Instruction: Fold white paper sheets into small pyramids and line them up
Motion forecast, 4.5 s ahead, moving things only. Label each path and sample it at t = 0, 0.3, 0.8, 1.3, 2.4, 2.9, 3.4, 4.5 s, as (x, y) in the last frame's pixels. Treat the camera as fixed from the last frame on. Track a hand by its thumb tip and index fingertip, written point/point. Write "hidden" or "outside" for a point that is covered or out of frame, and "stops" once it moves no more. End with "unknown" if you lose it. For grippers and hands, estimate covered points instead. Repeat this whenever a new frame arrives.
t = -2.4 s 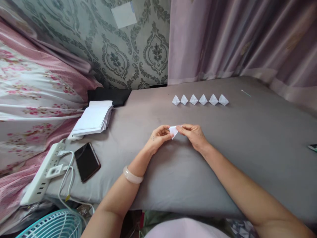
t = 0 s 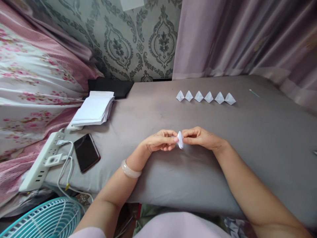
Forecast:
folded white paper pyramid: (180, 139) (178, 139) (176, 125) (175, 130) stops
left hand: (180, 139)/(179, 141) (179, 139)/(177, 139) (177, 130)/(172, 124) (179, 132)/(174, 125) (175, 128)/(173, 131) (172, 128)/(174, 128) (173, 130)/(173, 130) (173, 129)/(173, 131)
right hand: (183, 141)/(179, 144) (181, 138)/(179, 141) (177, 129)/(178, 123) (177, 129)/(177, 130) (177, 124)/(175, 130) (176, 128)/(175, 128) (176, 130)/(174, 129) (175, 129)/(175, 132)

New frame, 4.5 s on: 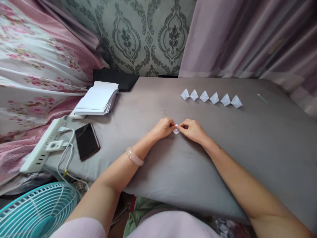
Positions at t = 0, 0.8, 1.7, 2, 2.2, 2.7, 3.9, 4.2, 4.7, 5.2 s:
folded white paper pyramid: (176, 130) (177, 128) (176, 124) (177, 123) (177, 123) (177, 123) (176, 124) (177, 122) (177, 124) (175, 127)
right hand: (178, 127)/(177, 130) (178, 127)/(179, 126) (178, 128)/(176, 128) (179, 126)/(176, 128) (179, 124)/(177, 127) (177, 124)/(182, 128) (179, 124)/(181, 124) (178, 125)/(179, 122) (177, 126)/(177, 129) (177, 131)/(176, 125)

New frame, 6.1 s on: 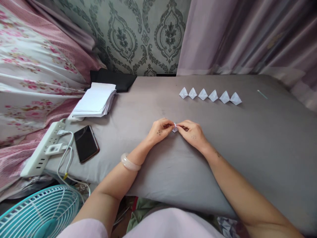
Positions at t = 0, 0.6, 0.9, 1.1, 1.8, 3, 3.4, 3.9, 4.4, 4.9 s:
folded white paper pyramid: (175, 128) (175, 127) (175, 126) (175, 126) (171, 129) (171, 127) (169, 129) (167, 123) stops
left hand: (174, 126)/(175, 127) (165, 126)/(169, 122) (165, 126)/(171, 127) (166, 127)/(170, 127) (165, 126)/(169, 125) (166, 126)/(171, 126) (164, 126)/(171, 126) (167, 121)/(169, 116) (165, 119)/(168, 116) (164, 119)/(167, 120)
right hand: (178, 127)/(175, 127) (184, 128)/(180, 125) (185, 128)/(179, 126) (186, 128)/(178, 126) (177, 135)/(174, 137) (174, 135)/(172, 139) (173, 135)/(172, 137) (172, 133)/(167, 132) (172, 133)/(167, 130) (172, 132)/(170, 131)

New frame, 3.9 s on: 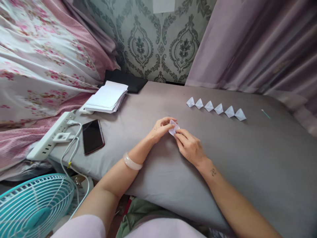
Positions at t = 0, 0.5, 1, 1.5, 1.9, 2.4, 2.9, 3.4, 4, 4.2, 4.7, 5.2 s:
folded white paper pyramid: (173, 128) (171, 127) (171, 129) (171, 135) (182, 134) (183, 132) (185, 136) (185, 134) (176, 130) (175, 131) (172, 130) (169, 127)
left hand: (174, 125)/(176, 121) (173, 123)/(175, 121) (170, 124)/(173, 125) (173, 127)/(174, 127) (176, 127)/(176, 127) (177, 126)/(179, 124) (178, 132)/(181, 128) (175, 130)/(179, 125) (173, 118)/(177, 120) (176, 125)/(178, 123) (173, 123)/(175, 125) (170, 120)/(171, 122)
right hand: (178, 138)/(173, 136) (177, 138)/(172, 135) (177, 137)/(175, 136) (178, 134)/(179, 138) (188, 128)/(190, 131) (189, 127)/(189, 131) (191, 128)/(189, 133) (191, 130)/(189, 131) (180, 138)/(174, 137) (179, 138)/(174, 137) (176, 140)/(170, 139) (175, 134)/(171, 133)

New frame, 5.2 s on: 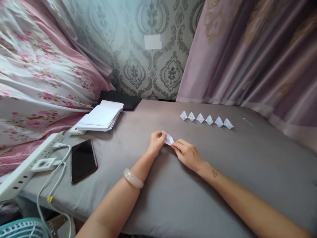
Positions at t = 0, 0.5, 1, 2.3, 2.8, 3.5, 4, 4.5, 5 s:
folded white paper pyramid: (169, 139) (173, 120) (175, 115) stops
left hand: (167, 133)/(168, 135) (159, 123)/(160, 129) (161, 125)/(163, 130) (168, 137)/(166, 137) (152, 145)/(148, 146) (92, 128)/(91, 123) (98, 121)/(95, 117) (105, 119)/(104, 123) (100, 122)/(98, 117)
right hand: (174, 146)/(171, 147) (176, 126)/(174, 127) (177, 119)/(175, 119) (176, 152)/(173, 150) (176, 152)/(173, 150) (177, 152)/(172, 151) (177, 152)/(173, 151) (177, 152)/(172, 150) (176, 151)/(172, 148)

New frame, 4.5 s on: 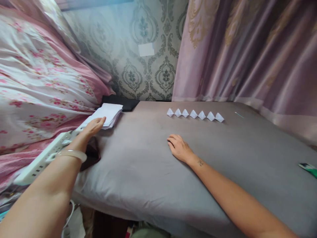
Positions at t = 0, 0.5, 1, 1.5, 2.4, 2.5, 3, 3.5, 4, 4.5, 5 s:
white paper sheet: (105, 114) (105, 114) (105, 114) (105, 114) (106, 111) (106, 111) (108, 109) (150, 116) (155, 126) (166, 131) (168, 132)
left hand: (107, 118)/(106, 122) (103, 120)/(101, 117) (111, 122)/(105, 118) (110, 122)/(104, 116) (109, 122)/(103, 116) (108, 120)/(103, 116) (102, 114)/(105, 113) (136, 117)/(136, 117) (148, 133)/(141, 129) (161, 138)/(159, 137) (151, 127)/(151, 129)
right hand: (170, 143)/(167, 142) (169, 142)/(166, 140) (169, 142)/(167, 140) (169, 142)/(167, 139) (169, 142)/(167, 139) (169, 142)/(167, 139) (169, 142)/(167, 140) (170, 142)/(166, 140) (172, 142)/(169, 136) (178, 142)/(174, 133) (178, 139)/(178, 141)

